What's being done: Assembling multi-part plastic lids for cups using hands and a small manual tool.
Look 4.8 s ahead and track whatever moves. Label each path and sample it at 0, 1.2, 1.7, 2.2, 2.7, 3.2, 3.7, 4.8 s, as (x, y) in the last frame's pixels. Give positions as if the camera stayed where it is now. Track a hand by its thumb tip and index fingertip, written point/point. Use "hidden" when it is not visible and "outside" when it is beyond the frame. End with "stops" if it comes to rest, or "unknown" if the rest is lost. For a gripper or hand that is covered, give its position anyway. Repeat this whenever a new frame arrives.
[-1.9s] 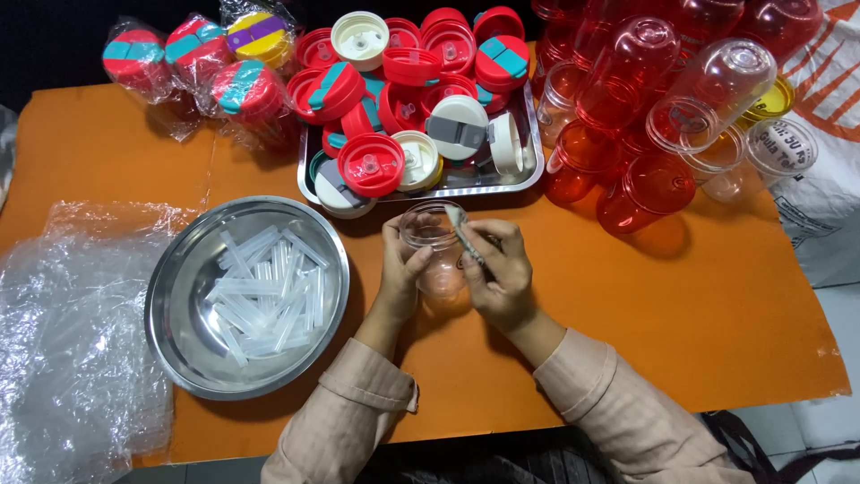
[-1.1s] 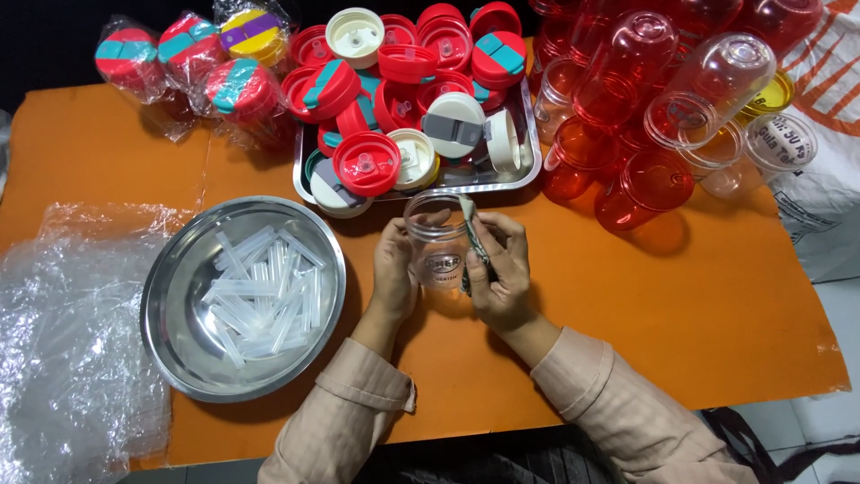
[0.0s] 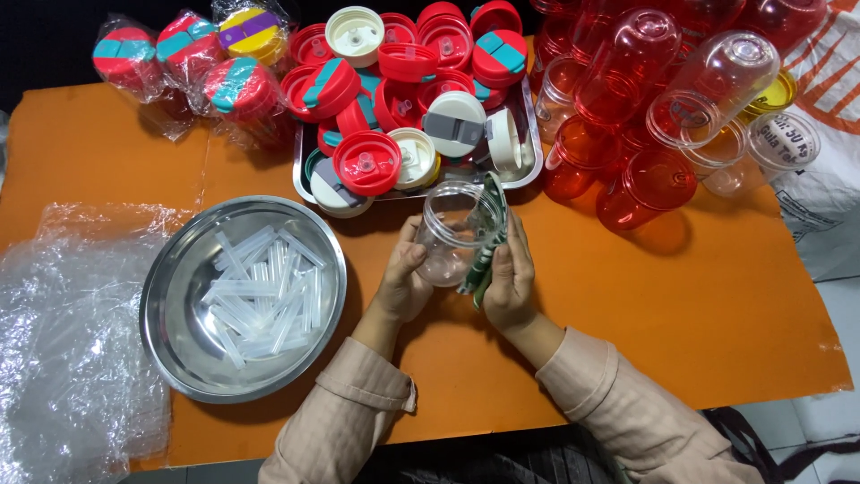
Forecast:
clear plastic cup: (450, 235) (421, 234) (446, 259) (458, 275) (439, 253) (416, 228) (431, 214) (421, 226)
green and white patterned cloth: (486, 239) (435, 260) (485, 264) (484, 269) (441, 264) (435, 268) (451, 224) (440, 241)
left hand: (421, 244)/(432, 224) (367, 220)/(405, 210) (408, 224)/(450, 238) (425, 228)/(454, 242) (422, 224)/(446, 231) (372, 209)/(433, 212) (414, 215)/(439, 206) (386, 218)/(432, 195)
right hand: (504, 245)/(510, 207) (441, 269)/(435, 244) (493, 239)/(465, 223) (494, 251)/(463, 238) (469, 307)/(428, 299) (460, 264)/(433, 243) (418, 277)/(397, 239) (419, 286)/(435, 217)

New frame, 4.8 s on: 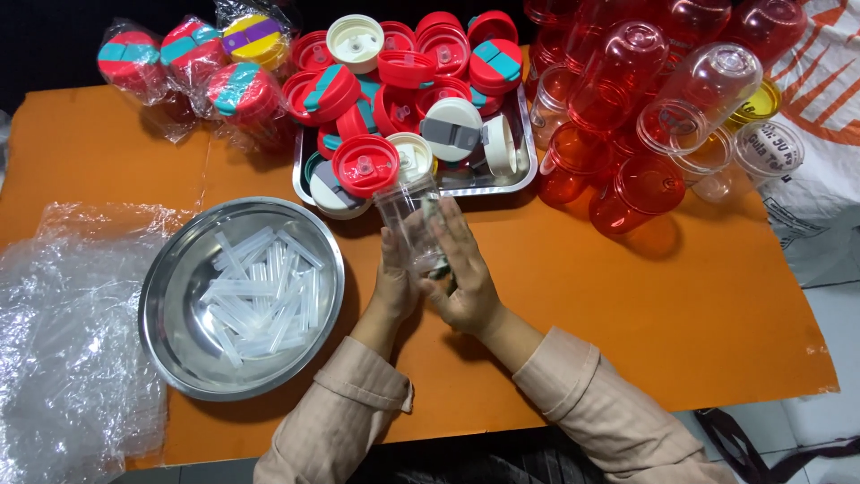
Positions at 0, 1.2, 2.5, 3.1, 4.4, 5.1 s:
clear plastic cup: (417, 226) (394, 235) (419, 219) (413, 224) (417, 237) (425, 220)
green and white patterned cloth: (435, 239) (415, 273) (466, 251) (458, 261) (463, 254) (449, 275)
left hand: (382, 218)/(428, 196) (352, 229)/(390, 202) (410, 232)/(383, 209) (368, 216)/(427, 204) (459, 257)/(391, 204) (432, 240)/(398, 192)
right hand: (415, 284)/(430, 216) (403, 291)/(398, 257) (456, 225)/(454, 259) (430, 261)/(457, 216) (459, 248)/(445, 217) (449, 267)/(423, 239)

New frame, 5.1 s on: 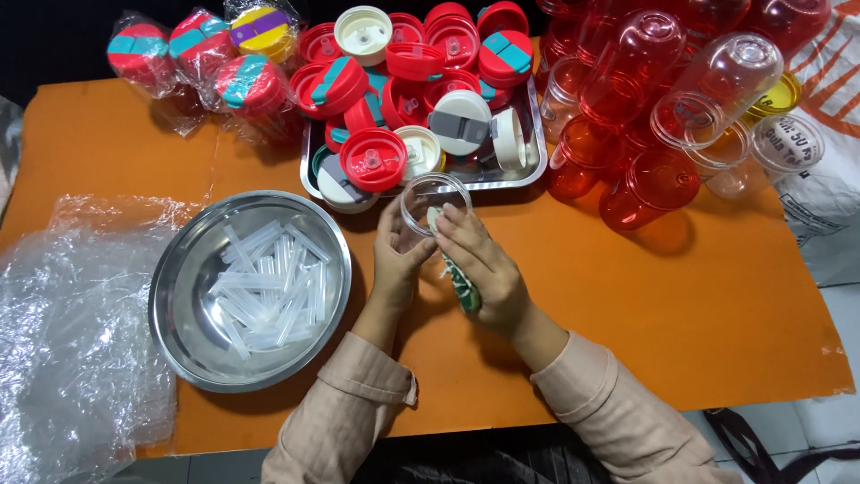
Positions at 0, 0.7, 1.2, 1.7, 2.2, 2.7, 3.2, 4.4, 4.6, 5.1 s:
clear plastic cup: (433, 216) (432, 226) (423, 238) (442, 268) (440, 229) (432, 226) (418, 226) (438, 244) (449, 229) (437, 233)
green and white patterned cloth: (457, 272) (462, 275) (454, 289) (486, 279) (470, 262) (455, 279) (438, 289) (418, 275) (402, 290) (431, 283)
left hand: (439, 237)/(406, 188) (393, 216)/(421, 212) (377, 220)/(435, 212) (401, 231)/(466, 249) (419, 240)/(435, 196) (460, 252)/(399, 196) (447, 241)/(387, 202) (459, 247)/(438, 214) (454, 246)/(423, 204) (466, 252)/(427, 210)
right hand: (457, 263)/(430, 236) (450, 273)/(437, 237) (450, 283)/(444, 244) (476, 309)/(456, 236) (481, 244)/(464, 213) (467, 264)/(452, 224) (454, 280)/(430, 248) (442, 284)/(427, 233) (430, 293)/(414, 258) (464, 280)/(447, 239)

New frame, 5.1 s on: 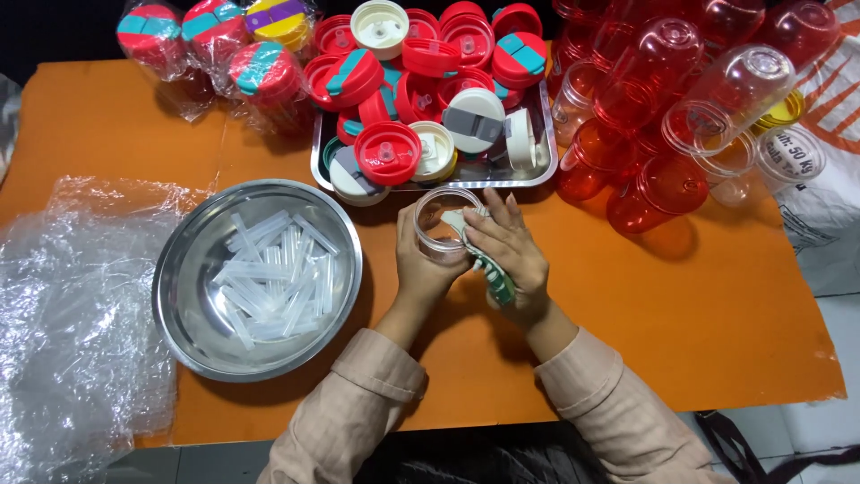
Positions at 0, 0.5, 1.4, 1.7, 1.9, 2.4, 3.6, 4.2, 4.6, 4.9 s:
clear plastic cup: (447, 229) (460, 235) (454, 256) (487, 249) stops
green and white patterned cloth: (488, 265) (509, 238) (498, 261) (517, 271) (649, 256) (649, 256) (649, 256) (494, 256) (502, 265) (541, 249)
translucent plastic straw: hidden hidden hidden hidden hidden hidden (443, 218) (433, 186) (439, 196) (446, 210)
left hand: (475, 248)/(439, 205) (491, 261)/(449, 202) (451, 254)/(426, 194) (464, 258)/(446, 221) (437, 248)/(439, 243) (394, 280)/(374, 252) (430, 244)/(422, 224) (414, 213)/(425, 225) (422, 225)/(428, 236) (432, 240)/(435, 250)
right hand: (481, 275)/(463, 233) (499, 234)/(489, 206) (502, 240)/(496, 211) (536, 233)/(523, 215) (482, 270)/(468, 263) (401, 257)/(412, 229) (441, 241)/(424, 214) (498, 238)/(499, 216) (498, 240)/(503, 229) (532, 207)/(537, 215)

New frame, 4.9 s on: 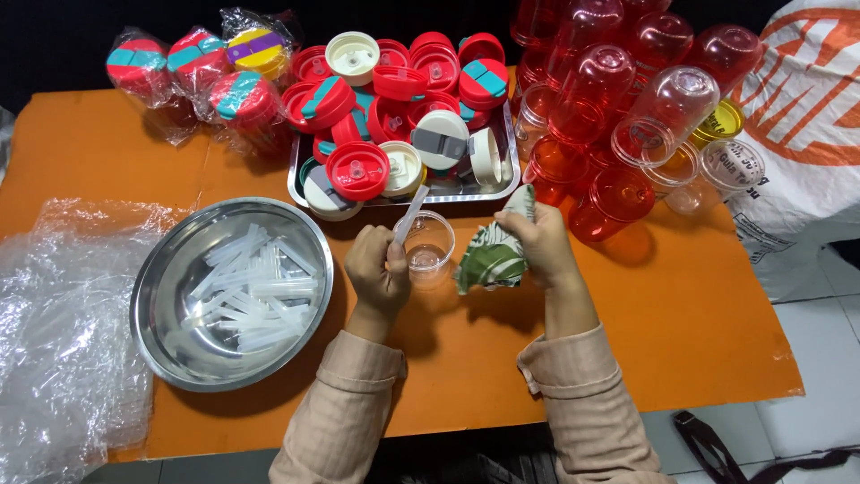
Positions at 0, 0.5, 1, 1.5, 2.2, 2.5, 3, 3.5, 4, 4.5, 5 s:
green and white patterned cloth: (494, 251) (430, 242) (422, 245) (427, 233) (453, 235) (396, 245) (408, 247) (454, 229) (427, 237) (471, 230) (410, 247)
translucent plastic straw: (408, 218) (419, 226) (460, 232) (464, 221) (419, 238) (375, 235) (406, 239) (435, 243) (473, 231) (446, 242) (453, 237)
left hand: (395, 246)/(400, 257) (407, 254)/(413, 264) (441, 262)/(434, 263) (442, 252)/(436, 251) (421, 241)/(419, 239) (358, 231)/(375, 226) (428, 264)/(414, 223) (439, 248)/(435, 238) (435, 240)/(433, 251) (445, 247)/(439, 241) (422, 249)/(426, 247)
right hand: (494, 215)/(500, 222) (528, 256)/(449, 244) (449, 244)/(442, 238) (442, 240)/(448, 223) (484, 226)/(470, 221) (420, 257)/(414, 235) (439, 257)/(440, 231) (487, 233)/(485, 217) (459, 234)/(458, 224) (506, 213)/(498, 205) (433, 254)/(438, 232)

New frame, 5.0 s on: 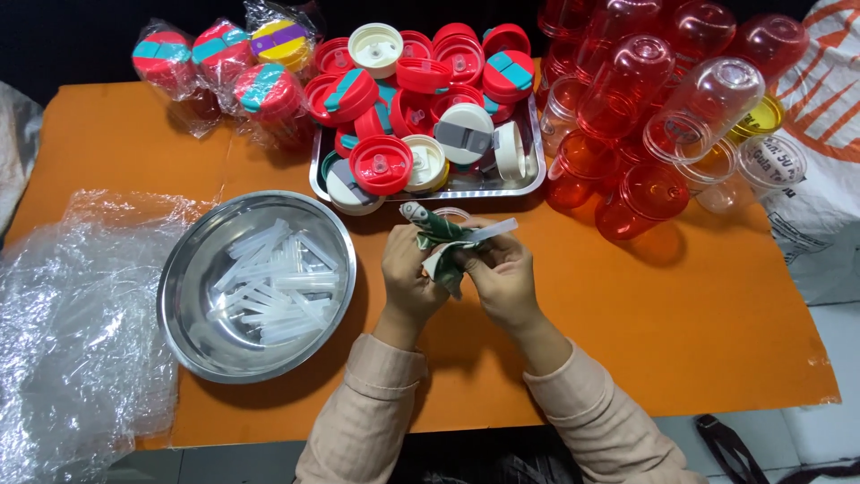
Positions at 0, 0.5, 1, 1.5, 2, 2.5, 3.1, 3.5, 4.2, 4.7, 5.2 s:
clear plastic cup: (451, 223) (451, 223) (451, 223) (451, 223) (451, 223) (451, 223) (451, 223) (451, 247) (487, 255) stops
green and white patterned cloth: (442, 243) (493, 227) (477, 222) (504, 234) (482, 246) (515, 236) (514, 222) (493, 251) (538, 239) (522, 268) (526, 264)
translucent plastic straw: (482, 234) (453, 234) (421, 233) (471, 243) (498, 229) (468, 243) (468, 239) (425, 196) (425, 211) (439, 273) (435, 275)
left hand: (453, 245)/(456, 244) (432, 235)/(439, 249) (411, 233)/(431, 229) (479, 252)/(476, 247) (468, 246)/(467, 247) (468, 243)/(465, 239) (463, 244)/(460, 240) (415, 215)/(418, 225) (424, 230)/(421, 240) (455, 293)/(431, 301) (470, 197)/(466, 198)
right hand: (459, 250)/(465, 229) (510, 220)/(516, 211) (489, 230)/(500, 209) (516, 224)/(518, 213) (489, 227)/(492, 213) (528, 226)/(527, 211) (520, 213)/(525, 199) (475, 221)/(475, 210) (562, 191)/(543, 196) (504, 223)/(504, 210) (527, 195)/(525, 175)

